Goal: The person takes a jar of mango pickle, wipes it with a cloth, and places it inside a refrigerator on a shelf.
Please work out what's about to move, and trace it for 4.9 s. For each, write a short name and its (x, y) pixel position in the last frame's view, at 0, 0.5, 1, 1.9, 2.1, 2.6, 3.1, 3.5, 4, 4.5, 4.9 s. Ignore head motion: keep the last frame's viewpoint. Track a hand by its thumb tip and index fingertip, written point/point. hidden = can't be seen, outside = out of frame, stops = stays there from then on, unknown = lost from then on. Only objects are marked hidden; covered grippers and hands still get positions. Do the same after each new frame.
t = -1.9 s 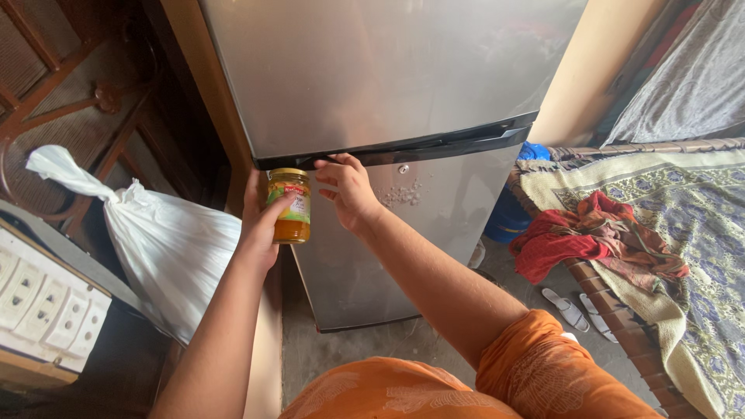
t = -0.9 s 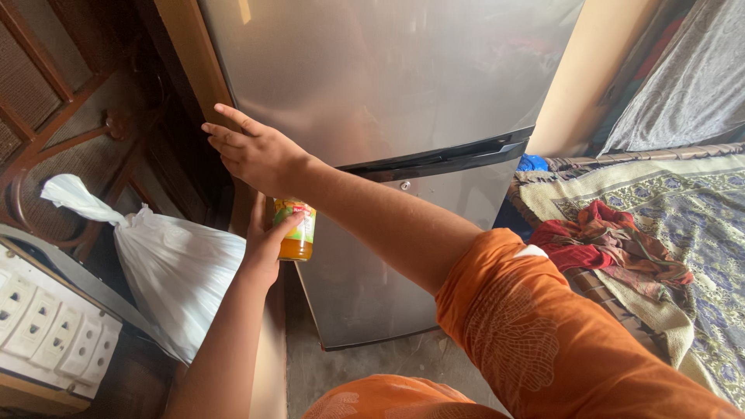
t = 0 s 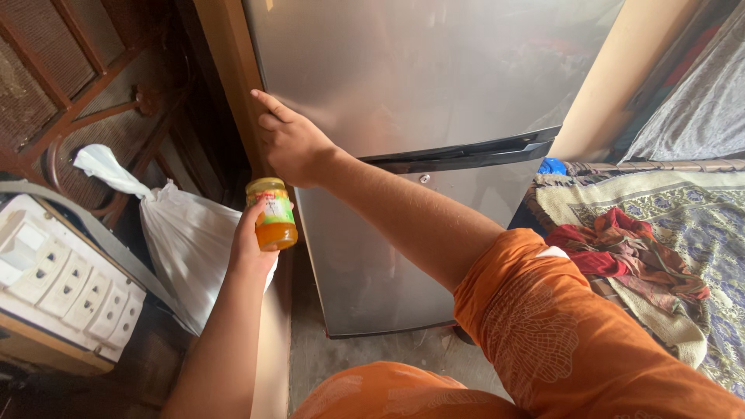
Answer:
mango jam jar with gold lid: (271, 214) (270, 210) (272, 201) (290, 218) (287, 217) (289, 201) (313, 156) (327, 148) (343, 138) (343, 174) (352, 176)
silver freezer door with cream racks: (428, 74) (427, 79) (416, 100) (416, 120) (411, 128) (428, 140) (447, 151) (464, 158) (497, 161) (511, 173) (590, 199)
left hand: (261, 201)/(270, 192) (257, 196)/(268, 189) (260, 185)/(264, 180) (274, 172)/(289, 154) (275, 171)/(291, 157) (289, 163)/(304, 155) (317, 158)/(323, 156) (343, 168)/(350, 168) (333, 154)/(328, 157) (341, 159)/(350, 150) (347, 157)/(359, 147)
right hand: (282, 160)/(292, 153) (284, 174)/(291, 162) (276, 167)/(286, 155) (287, 195)/(292, 197) (287, 202)/(294, 200) (293, 230)/(304, 222) (326, 249)/(329, 237) (334, 272)/(342, 256) (333, 234)/(348, 246) (407, 266)/(388, 210) (444, 284)/(458, 243)

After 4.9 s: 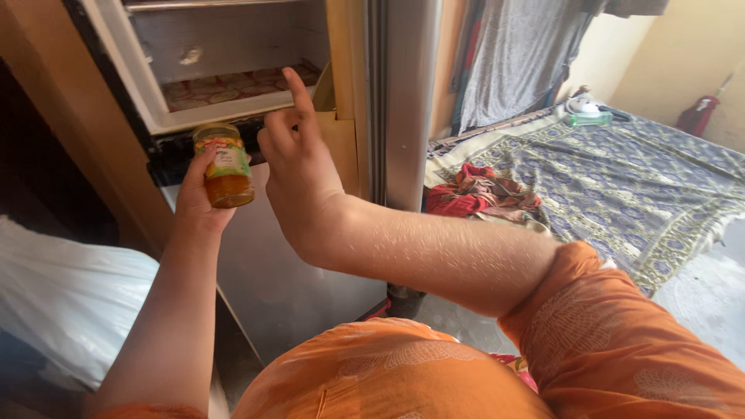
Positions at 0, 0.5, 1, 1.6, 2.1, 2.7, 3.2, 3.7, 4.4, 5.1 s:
mango jam jar with gold lid: (223, 165) (231, 159) (232, 158) (256, 131) (260, 120) (256, 100) (249, 75) (247, 77) (259, 92) (278, 96)
silver freezer door with cream racks: (378, 99) (441, 104) (509, 96) (524, 110) (537, 91) (548, 107) (538, 112) stops
left hand: (210, 146)/(221, 140) (217, 141)/(230, 135) (219, 139)/(233, 134) (243, 113)/(256, 112) (249, 101)/(257, 97) (252, 79)/(241, 70) (254, 64)/(223, 41) (252, 91)/(222, 38) (262, 104)/(239, 64) (284, 128)/(264, 97)
right hand: (313, 198)/(313, 166) (336, 162)/(343, 140) (365, 138)/(372, 117) (355, 112)/(354, 65) (356, 116)/(359, 73) (338, 108)/(351, 75) (246, 54)/(246, 67) (236, 74)/(259, 56) (251, 93)/(268, 75) (268, 115)/(291, 85)

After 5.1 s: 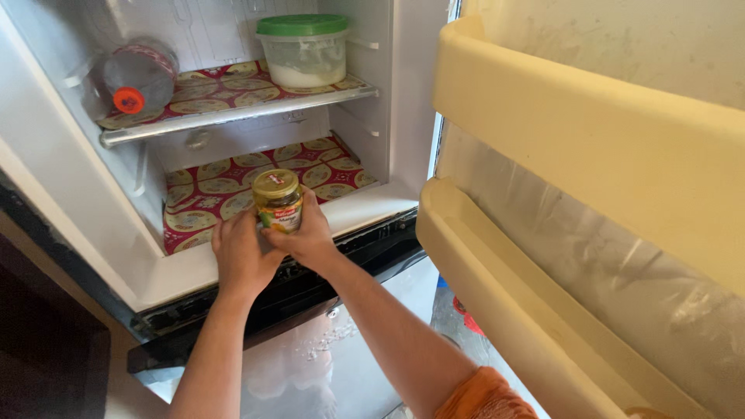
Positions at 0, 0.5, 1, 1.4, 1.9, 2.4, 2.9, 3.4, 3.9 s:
mango jam jar with gold lid: (278, 204) (279, 197) (290, 189) (293, 190) (299, 189) (340, 198) (392, 192) (422, 175) (451, 170)
left hand: (286, 244)/(260, 207) (289, 239)/(268, 209) (294, 237)/(276, 202) (298, 240)/(274, 199) (306, 233)/(282, 199) (343, 236)/(326, 212) (393, 230)/(373, 198) (423, 216)/(406, 185) (448, 203)/(444, 174)
right hand: (265, 232)/(294, 186) (267, 226)/(298, 179) (275, 218)/(310, 172) (276, 219)/(313, 176) (288, 222)/(321, 193) (328, 232)/(355, 208) (370, 224)/(428, 180) (411, 214)/(465, 164) (443, 208)/(495, 162)

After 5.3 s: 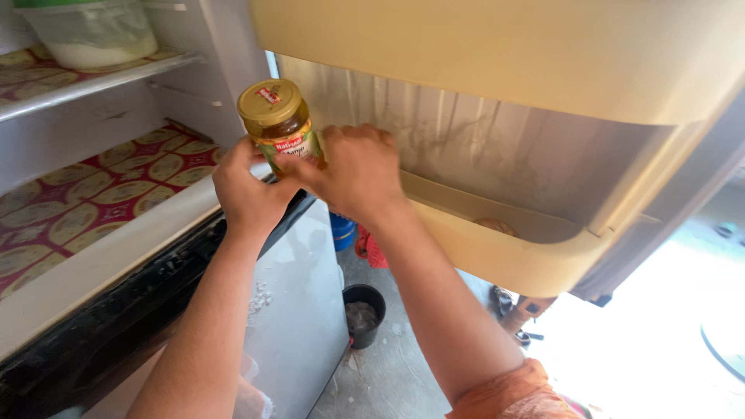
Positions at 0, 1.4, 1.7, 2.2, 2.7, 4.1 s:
mango jam jar with gold lid: (281, 128) (335, 121) (341, 121) stops
left hand: (307, 160)/(278, 145) (357, 145)/(329, 135) (363, 142)/(336, 131) (364, 149)/(337, 137) (358, 149)/(330, 139) (364, 150)/(335, 139)
right hand: (283, 167)/(334, 159) (397, 234)/(447, 215) (400, 230)/(454, 233) (382, 206)/(440, 217) (400, 212)/(426, 206) (362, 241)/(392, 199)

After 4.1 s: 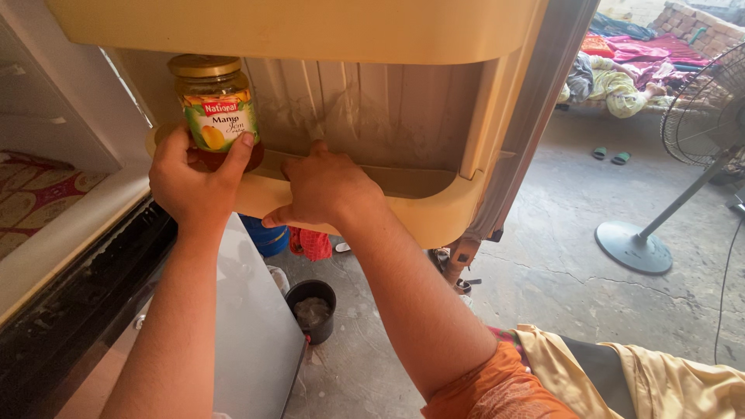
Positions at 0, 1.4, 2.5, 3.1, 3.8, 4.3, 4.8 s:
mango jam jar with gold lid: (218, 112) (214, 113) (222, 117) (217, 113) (219, 112) (213, 113) (200, 112)
small orange-lidded jar: hidden (284, 109) (338, 162) (350, 162) hidden hidden hidden
left hand: (250, 135)/(215, 130) (248, 138)/(214, 131) (250, 140)/(212, 128) (248, 139)/(212, 130) (250, 138)/(212, 130) (243, 143)/(208, 133) (236, 140)/(201, 138)
right hand: (272, 230)/(296, 181) (272, 137)/(300, 64) (332, 173)/(346, 143) (341, 172)/(352, 147) (326, 176)/(358, 204) (307, 167)/(361, 194) (300, 164)/(358, 193)

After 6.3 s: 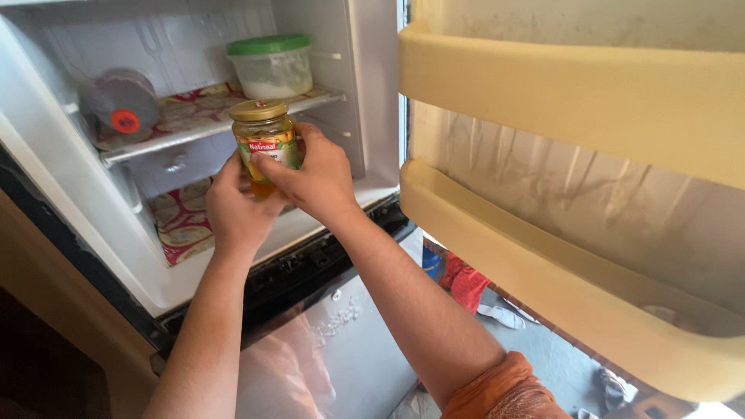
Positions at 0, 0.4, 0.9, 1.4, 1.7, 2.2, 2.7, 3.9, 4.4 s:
mango jam jar with gold lid: (265, 145) (224, 102) (191, 56) (198, 59) (207, 63) (213, 72) (222, 77) (236, 70) (232, 71)
left hand: (296, 181)/(260, 148) (253, 135)/(216, 115) (214, 89)/(183, 57) (217, 94)/(192, 70) (224, 95)/(196, 76) (234, 102)/(200, 86) (248, 113)/(204, 74) (256, 97)/(216, 78) (250, 97)/(217, 81)
right hand: (256, 158)/(289, 128) (216, 123)/(252, 84) (181, 72)/(216, 46) (202, 76)/(220, 43) (219, 89)/(239, 49) (230, 94)/(236, 56) (244, 116)/(257, 86) (271, 139)/(275, 105) (274, 142)/(277, 107)

